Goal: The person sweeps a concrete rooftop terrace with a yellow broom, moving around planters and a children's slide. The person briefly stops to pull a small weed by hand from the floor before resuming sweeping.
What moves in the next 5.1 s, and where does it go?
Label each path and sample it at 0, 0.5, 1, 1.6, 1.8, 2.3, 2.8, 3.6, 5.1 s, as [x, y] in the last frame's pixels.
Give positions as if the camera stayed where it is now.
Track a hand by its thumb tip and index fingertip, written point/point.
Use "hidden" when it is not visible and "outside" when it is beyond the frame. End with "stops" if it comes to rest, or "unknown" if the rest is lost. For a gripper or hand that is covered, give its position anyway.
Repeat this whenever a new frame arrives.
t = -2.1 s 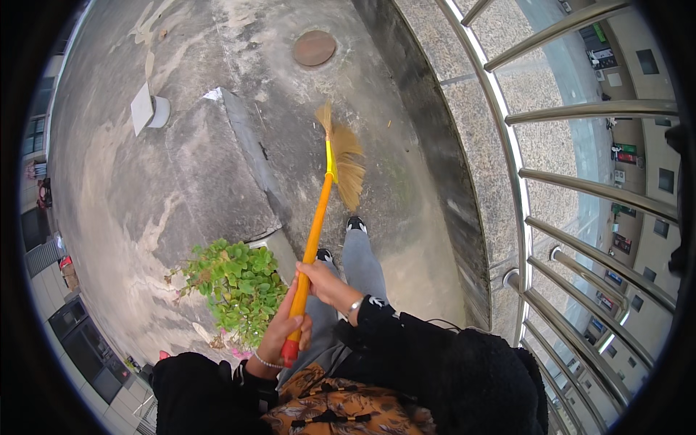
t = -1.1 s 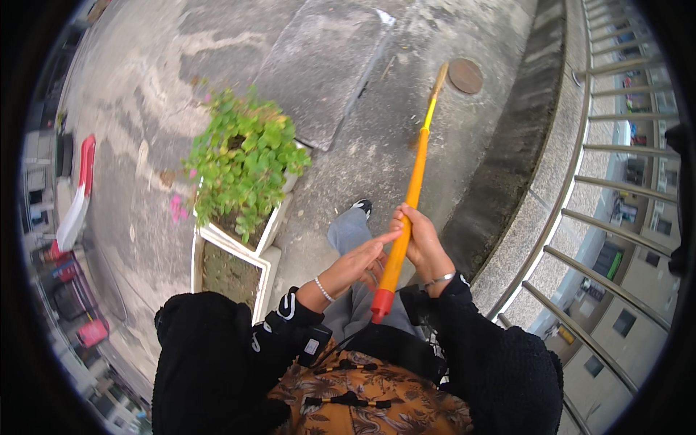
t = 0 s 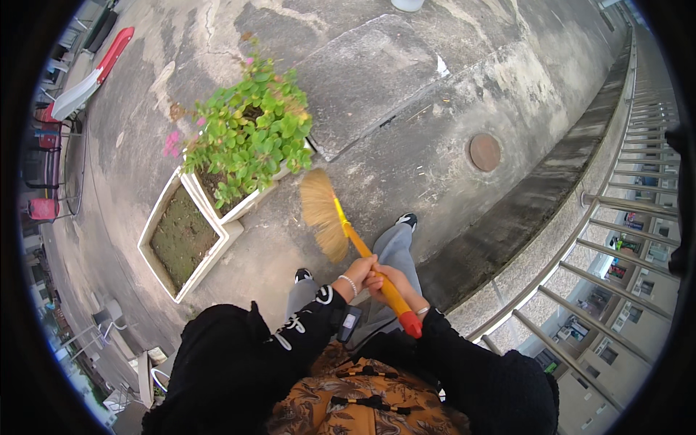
yellow broom with straw bristles: [355, 239] [498, 149] [447, 178] [533, 150] [561, 163] [501, 64] [526, 17] [544, 9] [590, 75]
left hand: [376, 254]/[374, 266] [501, 174]/[499, 180] [461, 204]/[461, 211] [521, 215]/[539, 193] [553, 202]/[561, 188] [513, 63]/[515, 57] [520, 21]/[523, 14] [551, 16]/[551, 12] [593, 65]/[584, 68]
right hand: [374, 264]/[373, 269] [507, 183]/[505, 185] [471, 204]/[469, 208] [523, 175]/[517, 175] [522, 175]/[519, 175] [476, 77]/[476, 79] [508, 26]/[506, 27] [522, 10]/[521, 12] [575, 76]/[574, 77]

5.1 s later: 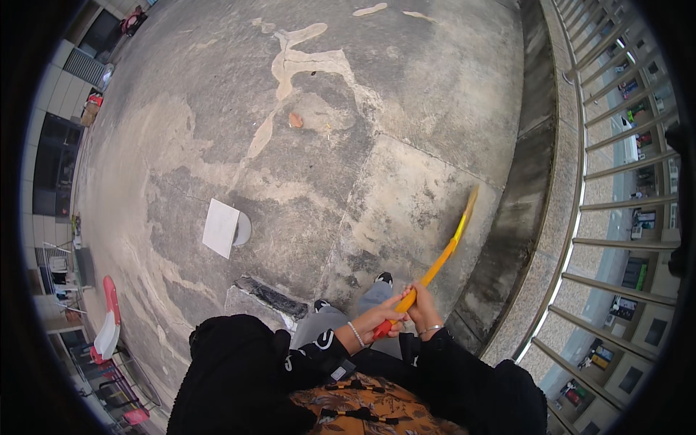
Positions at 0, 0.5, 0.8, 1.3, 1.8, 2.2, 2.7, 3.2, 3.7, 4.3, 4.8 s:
yellow broom with straw bristles: [443, 257] [293, 196] [237, 132] [325, 111] [237, 51] [380, 30] [287, 31] outside [251, 25] outside [193, 17]
left hand: [403, 315]/[406, 295] [289, 248]/[288, 234] [241, 201]/[237, 189] [302, 128]/[310, 128] [243, 67]/[240, 73] [347, 39]/[357, 42] [288, 26]/[287, 32] [322, 12]/[324, 13] [238, 26]/[242, 28] outside [206, 3]/[208, 6]
right hand: [412, 280]/[410, 286] [291, 233]/[293, 237] [242, 185]/[247, 189] [317, 143]/[316, 148] [240, 85]/[242, 90] [364, 59]/[363, 64] [280, 58]/[282, 63] [331, 24]/[334, 27] [249, 50]/[252, 51] [255, 10]/[256, 11] [204, 18]/[206, 18]

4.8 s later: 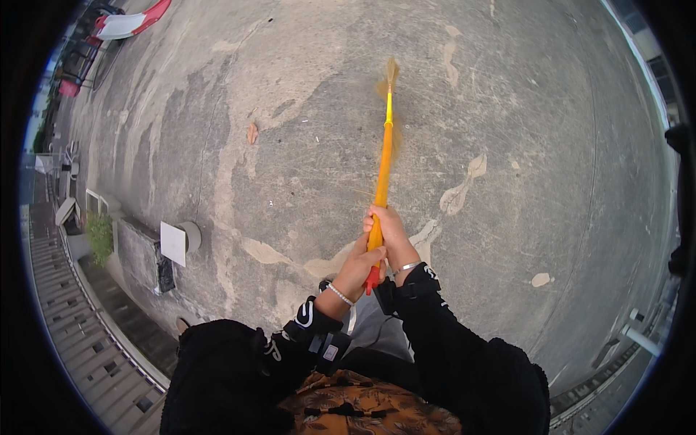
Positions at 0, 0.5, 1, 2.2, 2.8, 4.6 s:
yellow broom with straw bristles: [386, 158] [217, 266] [237, 362] [181, 303] [136, 166] [85, 182]
left hand: [382, 247]/[385, 237] [262, 305]/[278, 305] [256, 346]/[262, 346] [201, 292]/[207, 293] [155, 171]/[165, 167] [83, 176]/[87, 175]
right hand: [370, 206]/[371, 211] [259, 325]/[259, 316] [249, 358]/[255, 361] [190, 308]/[193, 309] [135, 209]/[137, 209] [94, 178]/[94, 178]

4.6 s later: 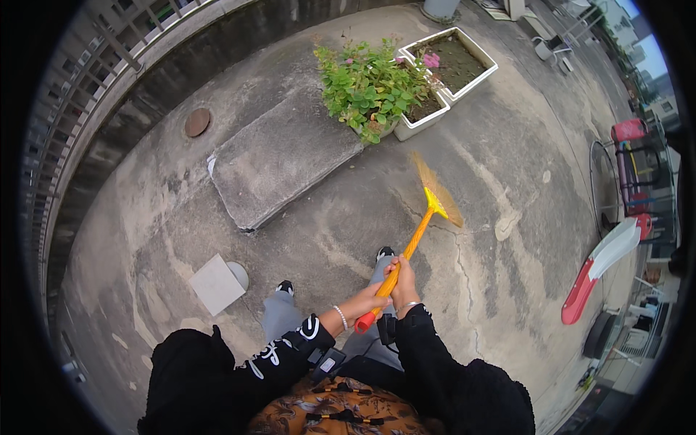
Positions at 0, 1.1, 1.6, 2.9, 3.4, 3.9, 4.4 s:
yellow broom with straw bristles: [421, 231] [356, 314] [342, 271] [335, 321] [348, 419] [307, 396] [292, 434]
left hand: [388, 302]/[392, 292] [437, 387]/[423, 372] [396, 316]/[386, 305] [411, 371]/[397, 354] [399, 425]/[388, 421] [366, 429]/[349, 415] outside
right hand: [402, 254]/[398, 260] [403, 364]/[402, 357] [373, 295]/[376, 296] [385, 339]/[389, 339] [385, 411]/[388, 409] [341, 394]/[345, 395] [328, 430]/[331, 429]

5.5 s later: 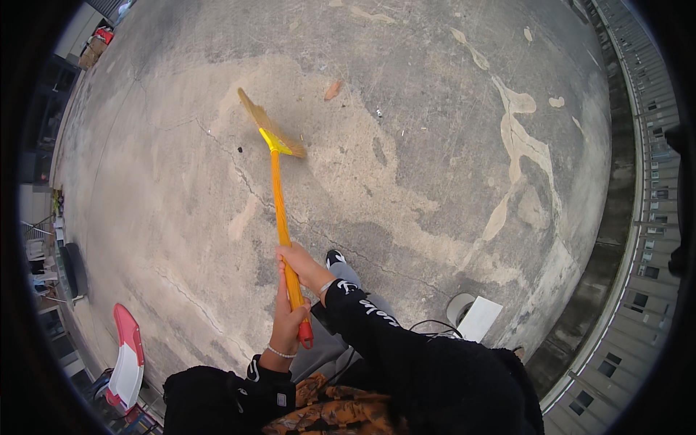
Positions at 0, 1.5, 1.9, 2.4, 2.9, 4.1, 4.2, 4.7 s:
yellow broom with straw bristles: [278, 196] [485, 126] [363, 71] [439, 27] [452, 46] outside outside outside
left hand: [311, 305]/[289, 269] [467, 148]/[461, 145] [389, 111]/[369, 113] [446, 69]/[429, 66] [456, 45]/[445, 53] outside outside outside
right hand: [280, 250]/[283, 256] [454, 155]/[453, 157] [356, 123]/[357, 126] [418, 69]/[419, 73] [430, 73]/[428, 77] [348, 20]/[351, 28] [341, 8]/[344, 16] outside/[441, 0]

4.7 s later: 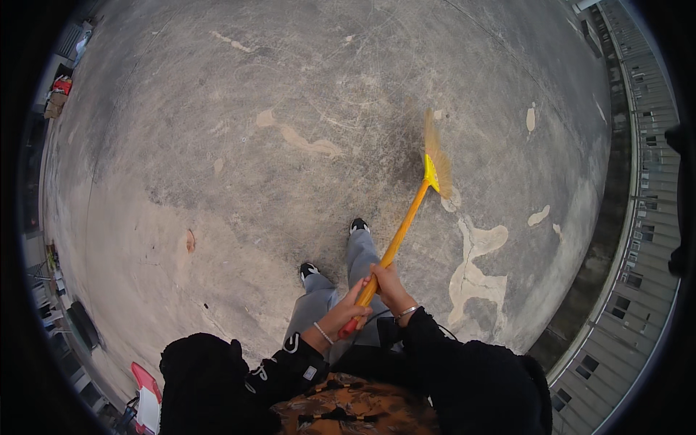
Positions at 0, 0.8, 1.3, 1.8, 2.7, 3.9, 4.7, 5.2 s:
yellow broom with straw bristles: [413, 210] [247, 158] [227, 167] [175, 169] [170, 156] [171, 140] [118, 190] [114, 252]
left hand: [369, 310]/[365, 282] [290, 262]/[266, 243] [220, 232]/[231, 218] [162, 232]/[177, 222] [153, 204]/[169, 200] [151, 203]/[172, 198] [121, 215]/[131, 214] [122, 218]/[124, 204]
right hand: [371, 267]/[372, 268] [261, 234]/[267, 231] [237, 206]/[241, 217] [233, 203]/[263, 220] [170, 123]/[193, 147] [208, 121]/[232, 138] [145, 211]/[148, 211] [118, 216]/[122, 215]

